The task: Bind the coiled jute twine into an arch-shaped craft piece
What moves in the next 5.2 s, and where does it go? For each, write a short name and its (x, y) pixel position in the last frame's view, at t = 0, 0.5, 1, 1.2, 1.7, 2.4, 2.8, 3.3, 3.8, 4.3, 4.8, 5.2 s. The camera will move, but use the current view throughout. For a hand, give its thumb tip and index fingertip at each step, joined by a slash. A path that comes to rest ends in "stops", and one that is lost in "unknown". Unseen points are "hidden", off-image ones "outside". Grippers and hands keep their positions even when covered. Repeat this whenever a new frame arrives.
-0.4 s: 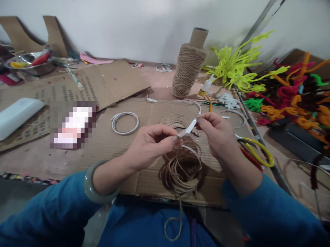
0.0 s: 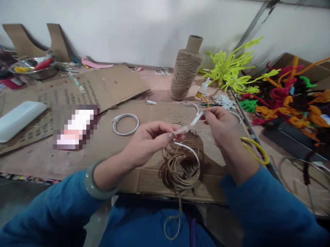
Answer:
arch-shaped jute twine piece: (176, 120) (176, 120) (176, 120) (176, 120) (176, 120) (177, 123) (171, 116) (179, 112) (172, 109) (170, 109) (169, 112) (171, 115)
short white tape backing strip: (196, 119) (226, 124) (226, 124) (226, 124) (226, 124) (226, 124) (226, 124) hidden hidden hidden hidden hidden
left hand: (177, 133)/(177, 138) (178, 135)/(177, 139) (183, 140)/(178, 142) (180, 133)/(179, 139) (166, 124)/(165, 116) (165, 121)/(162, 116) (169, 123)/(169, 118) (176, 130)/(174, 124) (171, 132)/(167, 127) (171, 127)/(167, 125) (175, 126)/(169, 127) (174, 133)/(169, 132)
right hand: (205, 112)/(202, 114) (235, 105)/(232, 101) (184, 139)/(180, 138) (188, 134)/(185, 137) (192, 119)/(192, 105) (194, 126)/(193, 106) (192, 124)/(201, 98) (200, 120)/(220, 86) (194, 134)/(181, 122) (185, 138)/(171, 128) (186, 138)/(171, 130) (184, 137)/(176, 131)

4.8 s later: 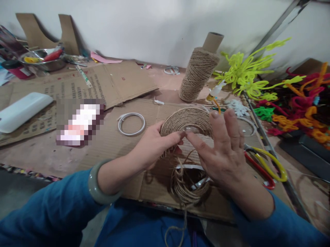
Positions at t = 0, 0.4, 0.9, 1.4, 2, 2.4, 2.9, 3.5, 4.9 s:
arch-shaped jute twine piece: (187, 117) (187, 121) (188, 121) (187, 120) (187, 120) (188, 120) (190, 117) (195, 118) (184, 132)
left hand: (187, 132)/(179, 132) (184, 139)/(179, 137) (182, 136)/(177, 137) (182, 137)/(178, 138) (183, 139)/(178, 139) (183, 136)/(178, 137) (184, 134)/(178, 137) (188, 128)/(181, 136) (180, 130)/(185, 129)
right hand: (196, 145)/(181, 135) (194, 143)/(186, 136) (201, 146)/(191, 140) (196, 144)/(188, 138) (194, 145)/(187, 136) (204, 142)/(195, 136) (212, 137)/(203, 128) (211, 123)/(205, 117) (204, 140)/(192, 135)

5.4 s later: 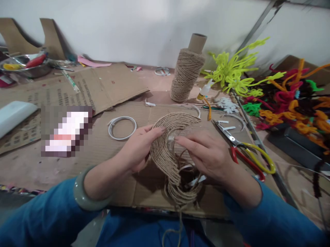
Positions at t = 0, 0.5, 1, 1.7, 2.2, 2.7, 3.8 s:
arch-shaped jute twine piece: (161, 134) (159, 125) (155, 121) (162, 126) (163, 126) (165, 151) (165, 153)
left hand: (169, 129)/(174, 129) (163, 122)/(168, 122) (158, 119)/(162, 117) (168, 124)/(171, 125) (171, 128)/(174, 129) (184, 150)/(182, 148) (183, 143)/(177, 149)
right hand: (189, 144)/(175, 140) (187, 145)/(177, 140) (182, 148)/(173, 142) (183, 146)/(172, 138) (198, 131)/(196, 125) (192, 130)/(185, 127) (185, 145)/(184, 130)

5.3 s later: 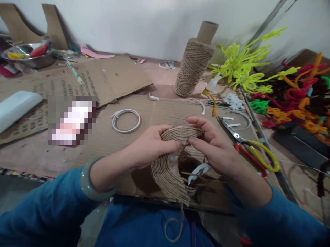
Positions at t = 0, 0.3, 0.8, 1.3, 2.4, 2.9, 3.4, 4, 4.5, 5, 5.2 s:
arch-shaped jute twine piece: (163, 154) (163, 153) (165, 151) (164, 152) (167, 140) (171, 135) (177, 124) (176, 124) (183, 114) (185, 113) (186, 111)
left hand: (184, 147)/(184, 140) (185, 146)/(184, 138) (187, 146)/(186, 138) (187, 147)/(184, 138) (185, 147)/(184, 142) (183, 144)/(187, 135) (183, 142)/(186, 130) (181, 134)/(183, 130) (183, 136)/(181, 132) (181, 142)/(178, 143) (181, 140)/(177, 145)
right hand: (188, 139)/(185, 122) (189, 137)/(188, 121) (190, 133)/(187, 119) (183, 137)/(188, 119) (193, 133)/(196, 116) (196, 131)/(193, 119) (197, 126)/(195, 114) (194, 128)/(193, 116) (204, 121)/(205, 110) (205, 119)/(207, 109) (204, 117)/(206, 108)

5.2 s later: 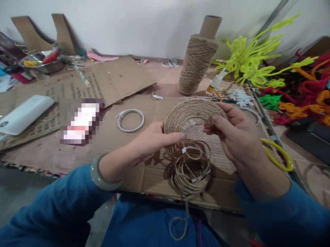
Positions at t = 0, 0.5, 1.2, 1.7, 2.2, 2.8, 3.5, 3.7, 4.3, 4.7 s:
arch-shaped jute twine piece: (189, 108) (180, 104) (172, 87) (182, 91) (181, 98) (193, 105) (181, 91) (182, 89) (188, 97) (193, 104)
long white tape backing strip: (185, 150) (179, 140) (273, 95) (239, 116) stops
left hand: (184, 137)/(181, 142) (180, 127)/(174, 135) (170, 114)/(169, 124) (180, 116)/(180, 127) (182, 120)/(184, 127) (194, 131)/(190, 139) (182, 122)/(180, 130) (182, 122)/(181, 127) (184, 131)/(186, 128) (192, 140)/(190, 134)
right hand: (208, 114)/(210, 104) (183, 144)/(183, 146) (270, 91)/(274, 87) (187, 136)/(183, 126) (187, 140)/(176, 130) (189, 131)/(188, 134) (189, 137)/(183, 136) (191, 134)/(187, 131) (196, 135)/(191, 136) (196, 136)/(191, 136)

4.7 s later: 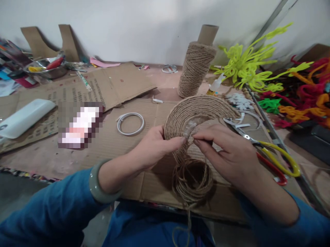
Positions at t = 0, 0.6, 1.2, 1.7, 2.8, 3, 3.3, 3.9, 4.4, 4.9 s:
arch-shaped jute twine piece: (193, 107) (195, 101) (197, 108) (199, 112) (199, 118) (198, 118) (191, 111) (197, 118) (197, 122) (194, 123)
left hand: (193, 143)/(191, 137) (192, 143)/(191, 138) (192, 146)/(193, 139) (195, 151)/(195, 146) (197, 158)/(195, 149) (193, 155)/(192, 150) (188, 147)/(186, 146) (189, 153)/(186, 151) (192, 158)/(188, 152) (192, 143)/(190, 142)
right hand: (197, 140)/(192, 139) (197, 144)/(192, 147) (199, 143)/(196, 147) (196, 144)/(193, 143) (198, 146)/(192, 145) (199, 146)/(191, 142) (198, 144)/(194, 138) (197, 142)/(197, 143) (198, 140)/(197, 140) (196, 141)/(195, 142)

